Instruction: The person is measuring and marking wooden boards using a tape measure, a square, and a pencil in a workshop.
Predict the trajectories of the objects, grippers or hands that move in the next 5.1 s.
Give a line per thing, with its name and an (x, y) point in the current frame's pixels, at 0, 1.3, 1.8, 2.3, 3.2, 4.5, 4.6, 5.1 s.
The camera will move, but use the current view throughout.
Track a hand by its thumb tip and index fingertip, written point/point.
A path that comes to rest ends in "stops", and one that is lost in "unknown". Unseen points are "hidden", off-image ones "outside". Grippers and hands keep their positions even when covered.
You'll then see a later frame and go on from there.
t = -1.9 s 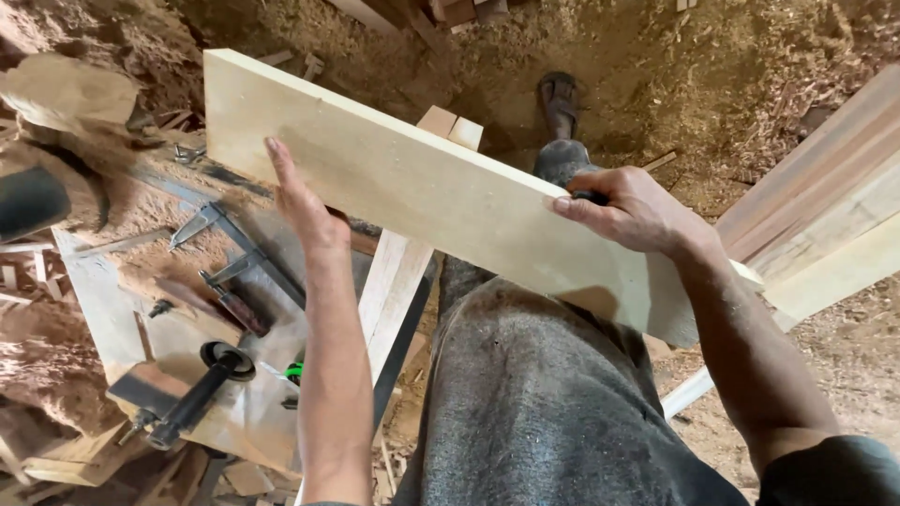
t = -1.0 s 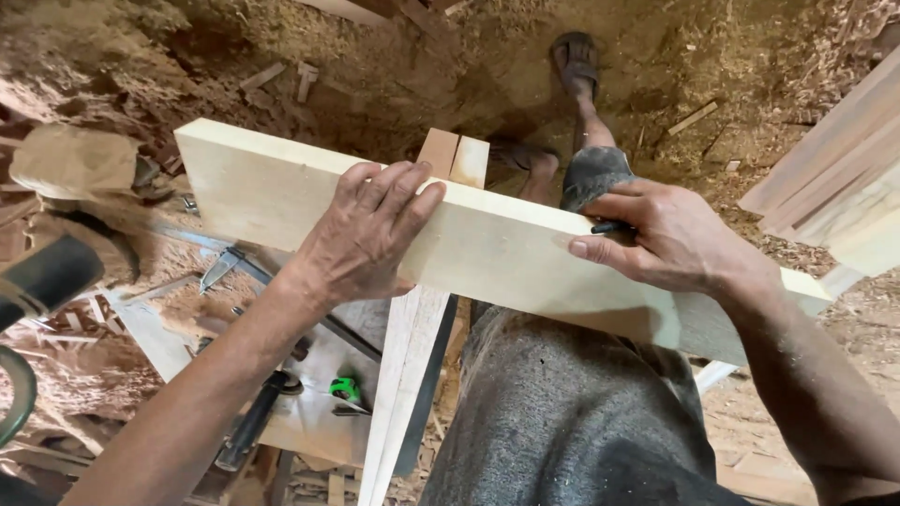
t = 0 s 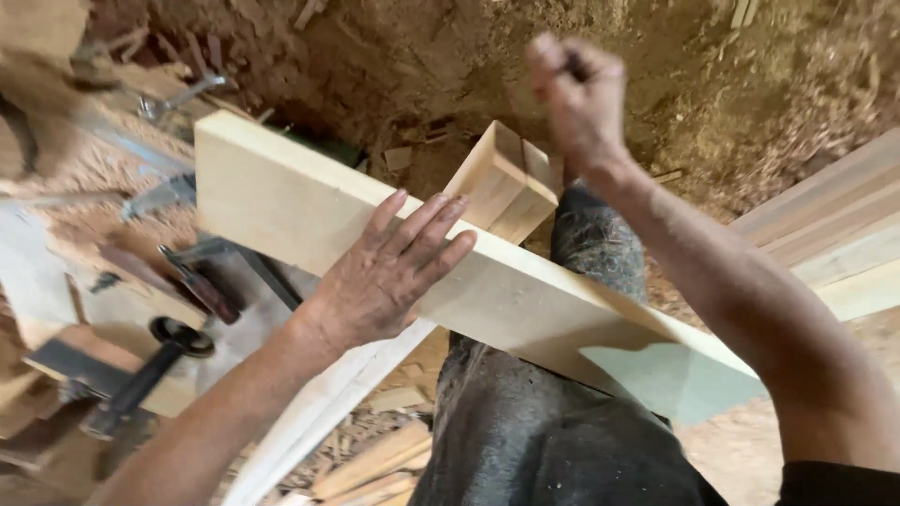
wide pale wooden board: (471, 278) (445, 270) (468, 282) (483, 290) (486, 292) (522, 256) stops
black pencil: (574, 65) (639, 39) (602, 177) (575, 112) (532, 115) (642, 290) stops
left hand: (406, 272)/(476, 234) (433, 312)/(484, 229) (419, 320)/(474, 239) (403, 313)/(474, 239) (403, 307)/(476, 243) (416, 272)/(515, 187) (416, 270)/(513, 189) (430, 288)/(523, 191)
right hand: (537, 46)/(544, 89) (618, 21)/(603, 67) (581, 189)/(553, 155) (542, 112)/(519, 113) (495, 128)/(479, 130) (604, 297)/(611, 251) (603, 296)/(611, 253) (609, 297)/(609, 245)

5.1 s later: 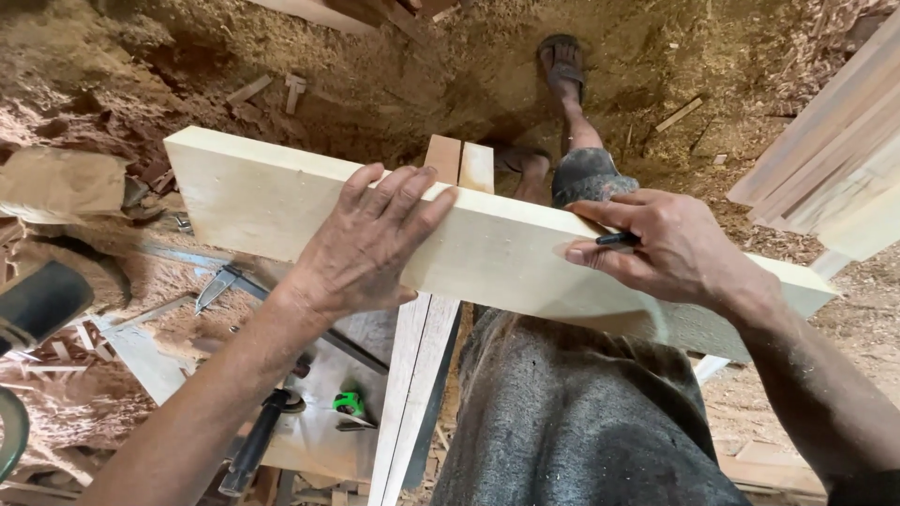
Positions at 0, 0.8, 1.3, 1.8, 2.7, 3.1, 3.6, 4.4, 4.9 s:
wide pale wooden board: (485, 250) (477, 259) (466, 219) (471, 212) (485, 206) (482, 201) (486, 191) (487, 193) (493, 199)
black pencil: (616, 239) (601, 241) (678, 323) (617, 401) (481, 349) (452, 281) (449, 273) (437, 277) (461, 283)
left hand: (419, 300)/(452, 189) (417, 301)/(463, 211) (423, 179)/(443, 159) (426, 201)/(445, 127) (491, 207)/(484, 115) (493, 202)/(485, 100) (496, 197)/(487, 96) (497, 199)/(488, 99) (500, 200)/(492, 103)
right hand: (577, 259)/(576, 208) (568, 263)/(569, 222) (657, 324)/(622, 289) (587, 404)/(572, 373) (483, 361)/(462, 347) (470, 314)/(460, 298) (465, 307)/(462, 299) (459, 308)/(457, 308) (470, 308)/(472, 302)

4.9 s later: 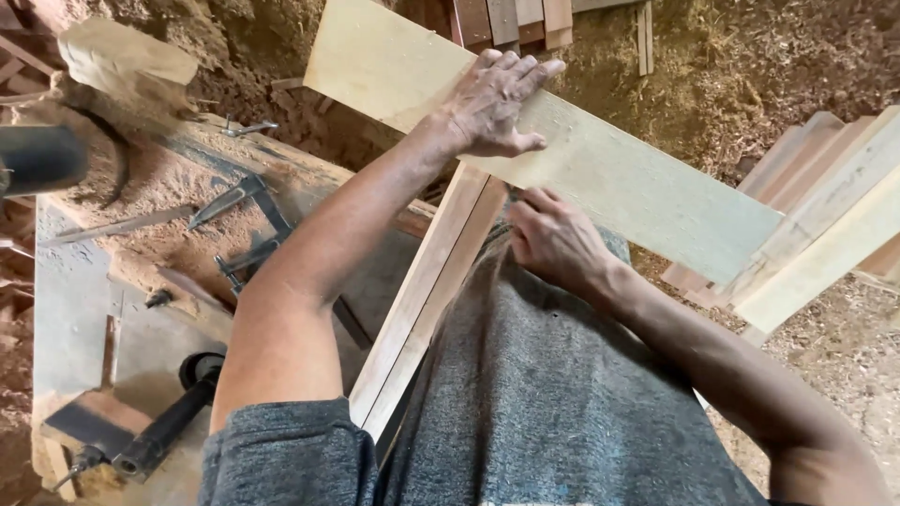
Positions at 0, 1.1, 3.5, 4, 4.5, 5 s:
wide pale wooden board: (541, 143) (502, 133) hidden hidden (500, 140) (523, 152)
black pencil: (509, 201) hidden hidden hidden (672, 320) (695, 304)
left hand: (548, 144)/(562, 61) (516, 142)/(548, 64) unknown
right hand: (513, 224)/(512, 225) (588, 308)/(581, 299) (568, 282)/(557, 271) (567, 285)/(558, 275) (656, 310)/(648, 325) (705, 245)/(695, 262)

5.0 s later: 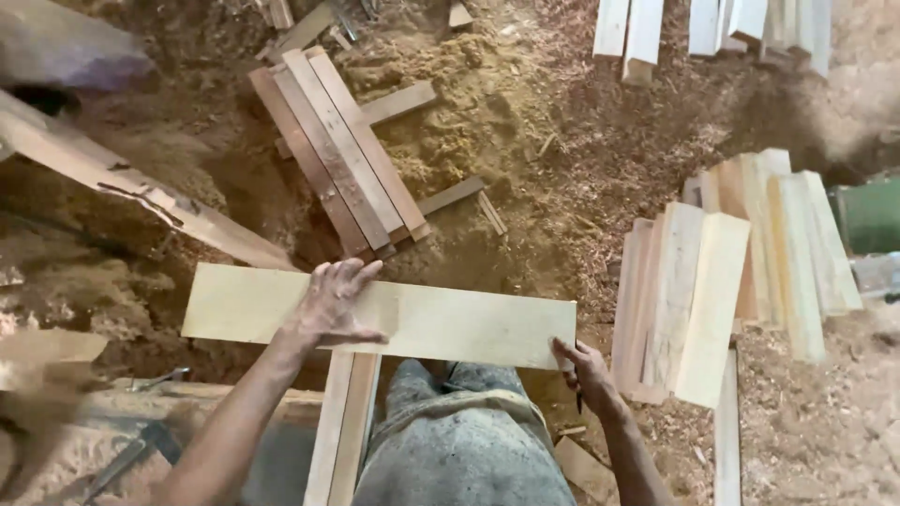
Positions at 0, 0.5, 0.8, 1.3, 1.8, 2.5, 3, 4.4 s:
wide pale wooden board: (387, 318) (380, 373) (445, 483) outside outside outside outside outside
black pencil: (578, 394) (466, 432) (389, 459) outside outside outside outside outside
left hand: (380, 343)/(379, 270) (442, 402)/(377, 321) outside/(413, 504) outside outside outside outside outside

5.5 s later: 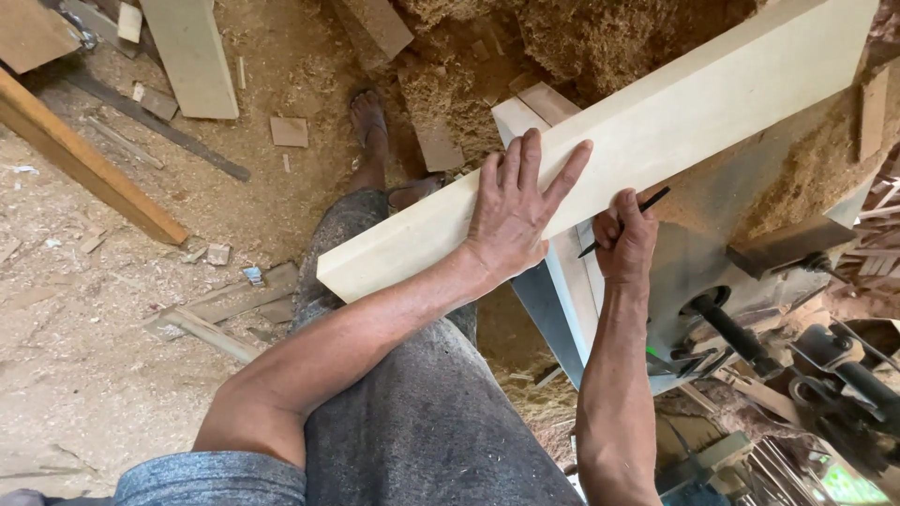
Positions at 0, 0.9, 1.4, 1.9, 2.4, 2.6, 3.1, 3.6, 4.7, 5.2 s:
wide pale wooden board: (591, 152) (594, 163) (598, 203) (678, 261) (708, 267) (679, 250) (652, 243) (664, 259) (734, 349) outside
black pencil: (624, 221) (637, 238) (614, 279) (585, 267) (602, 279) (596, 276) (600, 276) (570, 292) (503, 364) (499, 394)
left hand: (539, 234)/(586, 144) (574, 199)/(553, 126) (567, 163)/(543, 109) (571, 178)/(556, 102) (560, 226)/(572, 107) (544, 214)/(565, 101) (536, 207)/(557, 97) (557, 222)/(563, 102) (541, 229)/(618, 159) (450, 475)/(502, 430)
right hand: (627, 185)/(632, 212) (669, 210)/(640, 201) (628, 271)/(610, 258) (583, 274)/(581, 253) (600, 285)/(599, 266) (596, 281)/(594, 262) (601, 282)/(597, 264) (571, 283)/(560, 265) (499, 360)/(500, 351) (496, 396)/(498, 391)

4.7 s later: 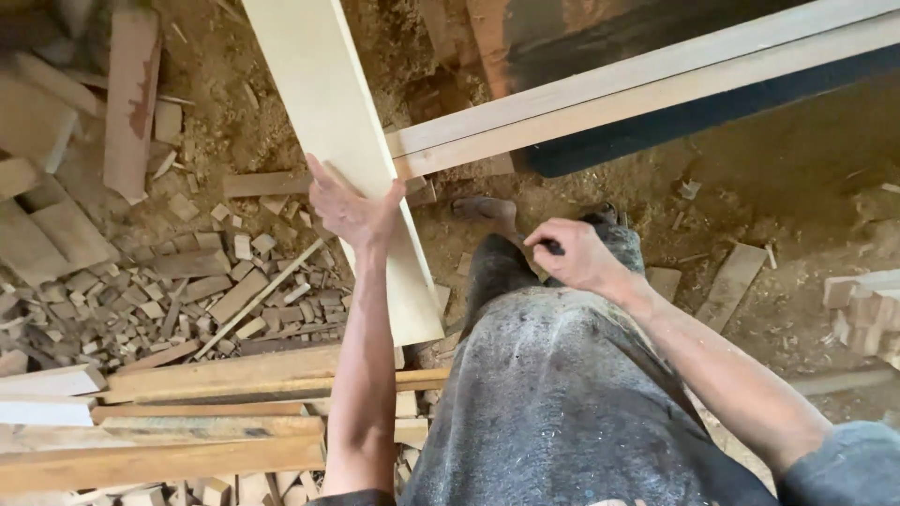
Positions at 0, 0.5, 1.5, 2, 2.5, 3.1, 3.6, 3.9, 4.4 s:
wide pale wooden board: (337, 126) (756, 296) (395, 456) (171, 289) (285, 183) hidden hidden hidden hidden
black pencil: (550, 246) (717, 233) hidden hidden hidden (848, 354) outside outside outside
left hand: (401, 183)/(302, 153) (587, 374)/(530, 306) (447, 382)/(397, 380) (276, 249)/(240, 266) (569, 236)/(557, 247) outside outside outside outside
right hand: (537, 251)/(527, 245) (716, 239)/(711, 233) unknown

